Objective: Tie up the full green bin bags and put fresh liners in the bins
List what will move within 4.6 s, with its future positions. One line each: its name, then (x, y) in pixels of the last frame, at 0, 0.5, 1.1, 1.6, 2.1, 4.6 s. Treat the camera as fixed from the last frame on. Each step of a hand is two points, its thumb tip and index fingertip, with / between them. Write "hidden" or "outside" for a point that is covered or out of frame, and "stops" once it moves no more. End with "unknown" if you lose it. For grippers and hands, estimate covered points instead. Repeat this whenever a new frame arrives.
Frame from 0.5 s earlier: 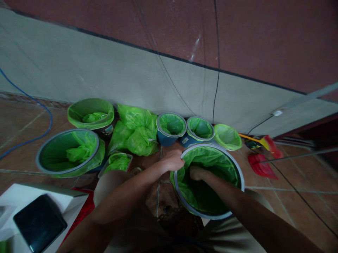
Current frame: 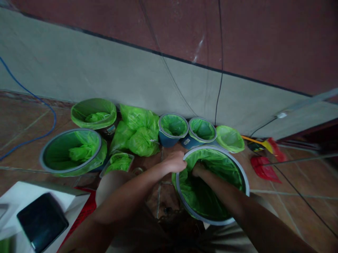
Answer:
blue bin with grey rim and fresh green liner: (212, 185) (204, 175) (185, 169) (182, 163) (178, 163) (182, 159)
left hand: (185, 164)/(184, 166) (179, 158)/(178, 159) (169, 159)/(169, 159) (168, 151)/(162, 146) (163, 151)/(160, 147) (165, 157)/(163, 152)

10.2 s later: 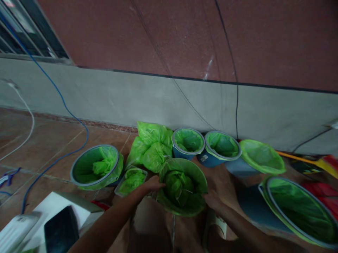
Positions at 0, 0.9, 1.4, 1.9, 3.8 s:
dark bin with filled green bag: (181, 187) (186, 186) (186, 186) (186, 186) (188, 181)
left hand: (164, 185)/(162, 188) (172, 159)/(167, 157) (173, 157)/(167, 156) (175, 156)/(171, 153) unknown
right hand: (202, 194)/(197, 194) (200, 182)/(199, 183) unknown

